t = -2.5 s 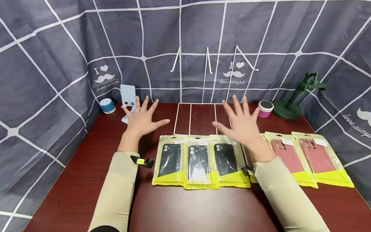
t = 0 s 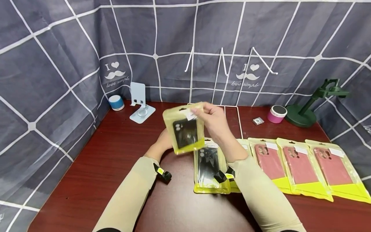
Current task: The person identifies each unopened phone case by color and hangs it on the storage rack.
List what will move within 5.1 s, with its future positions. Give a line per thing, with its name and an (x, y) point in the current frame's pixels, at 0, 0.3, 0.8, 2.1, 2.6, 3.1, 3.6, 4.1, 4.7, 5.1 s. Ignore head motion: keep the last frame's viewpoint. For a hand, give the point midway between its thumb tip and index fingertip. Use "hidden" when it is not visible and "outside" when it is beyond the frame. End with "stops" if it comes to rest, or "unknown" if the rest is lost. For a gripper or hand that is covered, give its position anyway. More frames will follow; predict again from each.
black phone case in yellow pouch: (185, 130) (187, 108) (182, 94) (190, 80) (192, 78) (192, 77) stops
right hand: (193, 110) (200, 86) (197, 74) (199, 93) (200, 92) (205, 88) (208, 93) (212, 133) (215, 146) (216, 147)

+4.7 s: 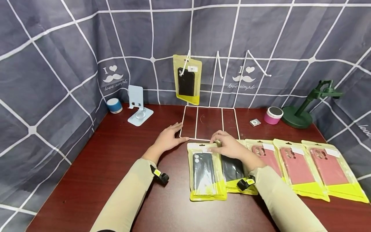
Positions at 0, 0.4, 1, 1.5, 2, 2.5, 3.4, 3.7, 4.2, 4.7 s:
black phone case in yellow pouch: (206, 171) (204, 171) (203, 165) (205, 164) (204, 163) (201, 150) (184, 103) (184, 102) (183, 101) (183, 93)
right hand: (212, 148) (213, 148) (213, 142) (213, 140) (213, 139) (214, 127) (198, 80) (197, 79) (195, 80) (185, 96)

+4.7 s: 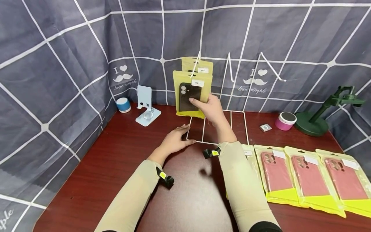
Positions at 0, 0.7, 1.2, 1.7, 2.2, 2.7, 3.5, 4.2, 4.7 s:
black phone case in yellow pouch: (191, 95) (197, 87) (197, 87) (199, 87) (198, 85) (201, 86) stops
right hand: (194, 98) (202, 102) (201, 103) (202, 103) (210, 100) (221, 108) (241, 149) (245, 149) (244, 150)

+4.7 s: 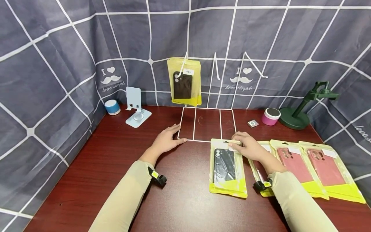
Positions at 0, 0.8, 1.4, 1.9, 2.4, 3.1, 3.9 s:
black phone case in yellow pouch: (227, 168) (224, 164) (225, 160) (225, 155) (212, 133) (178, 103) (179, 104)
right hand: (233, 146) (233, 143) (233, 138) (235, 132) (230, 114) (193, 83) (189, 81)

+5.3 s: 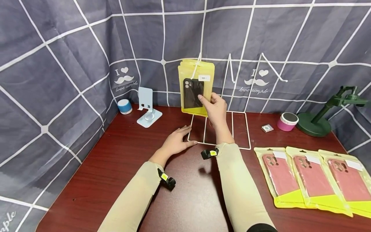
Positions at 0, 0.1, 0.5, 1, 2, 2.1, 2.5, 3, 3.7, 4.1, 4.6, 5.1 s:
right hand: (202, 95) (202, 95) (203, 95) (205, 94) (242, 113) (254, 120) (284, 149) (280, 152) (283, 150) (284, 148) (282, 152) (282, 154)

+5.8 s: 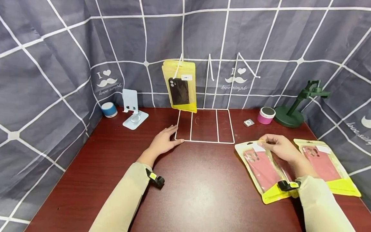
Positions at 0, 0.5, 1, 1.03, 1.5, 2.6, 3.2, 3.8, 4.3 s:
pink phone case in yellow pouch: (263, 171) (246, 150) (213, 114) (210, 110) (204, 102) (210, 107) (209, 99) (215, 97) (215, 92)
right hand: (260, 144) (262, 128) (240, 90) (238, 88) (227, 79) (226, 83) (215, 93) (218, 100) (220, 94)

